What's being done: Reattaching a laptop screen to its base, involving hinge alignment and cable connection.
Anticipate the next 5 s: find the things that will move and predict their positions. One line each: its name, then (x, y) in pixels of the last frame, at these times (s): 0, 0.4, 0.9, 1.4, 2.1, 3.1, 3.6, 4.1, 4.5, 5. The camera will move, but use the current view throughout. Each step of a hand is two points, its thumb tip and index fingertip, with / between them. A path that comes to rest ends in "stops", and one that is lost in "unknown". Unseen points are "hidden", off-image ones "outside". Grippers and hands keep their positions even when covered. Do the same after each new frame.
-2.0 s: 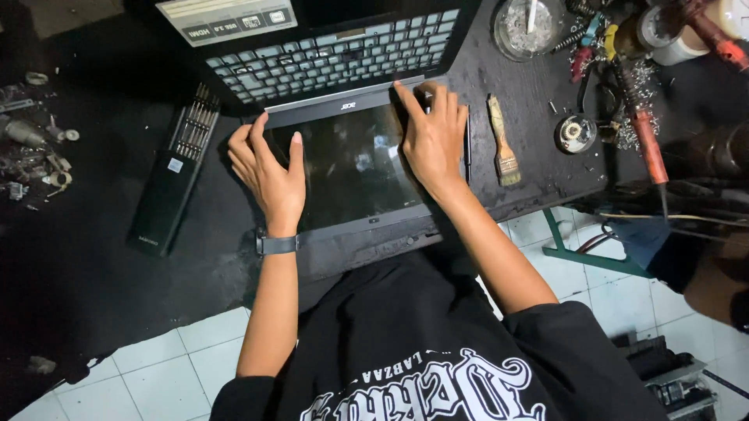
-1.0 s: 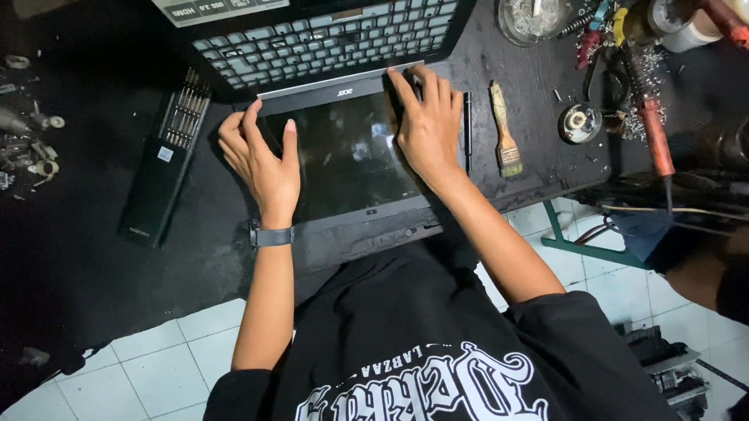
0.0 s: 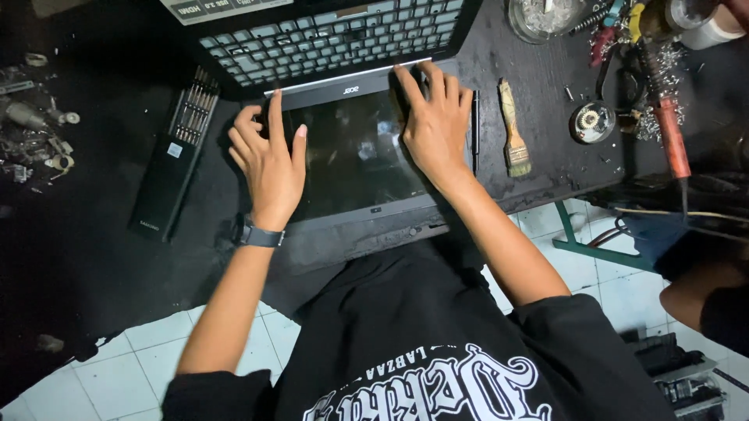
Acer laptop with exposed underside: (344, 77) (344, 77) (344, 77) (344, 77) (358, 115) (359, 147) stops
left hand: (299, 126)/(277, 93) (302, 127)/(279, 94) (302, 127)/(277, 93) (286, 124)/(271, 97) (151, 149)/(187, 108) (302, 131)/(301, 110) (277, 76)/(276, 55) (262, 77)/(253, 83) (250, 81)/(248, 70) (281, 86)/(279, 85)
right hand: (423, 104)/(401, 64) (426, 108)/(399, 66) (412, 91)/(409, 65) (481, 91)/(473, 48) (558, 66)/(529, 30) (430, 115)/(424, 106) (396, 52)/(406, 52) (395, 51)/(399, 51) (394, 62)/(403, 58) (393, 59)/(404, 61)

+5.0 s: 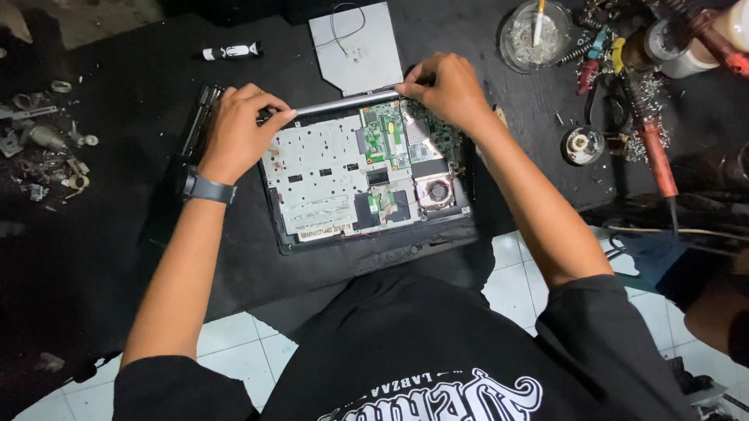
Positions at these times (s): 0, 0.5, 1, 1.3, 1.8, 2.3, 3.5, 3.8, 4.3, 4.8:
left hand: (292, 114)/(289, 113) (293, 110)/(284, 113) (318, 105)/(317, 107) (334, 106)/(332, 106) (334, 104)/(330, 105) (282, 114)/(285, 113) (268, 224)/(272, 210) (319, 266)/(317, 238) (283, 300)/(290, 295) (266, 362)/(270, 389)
right hand: (395, 90)/(405, 92) (395, 88)/(406, 91) (377, 96)/(381, 82) (350, 101)/(363, 98) (349, 100)/(363, 97) (421, 75)/(432, 77) (518, 218)/(511, 217) (528, 230)/(520, 229) (541, 272)/(533, 272) (512, 349)/(513, 367)

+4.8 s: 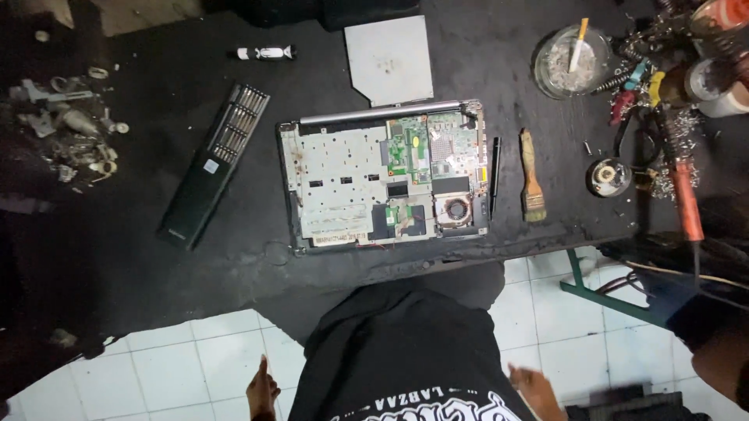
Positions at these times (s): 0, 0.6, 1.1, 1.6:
left hand: (268, 356)/(269, 383) (481, 309)/(453, 309) (362, 340)/(344, 350) (310, 309)/(330, 329)
right hand: (513, 368)/(513, 387) outside/(246, 416) (396, 354)/(389, 354) (418, 199)/(414, 203)

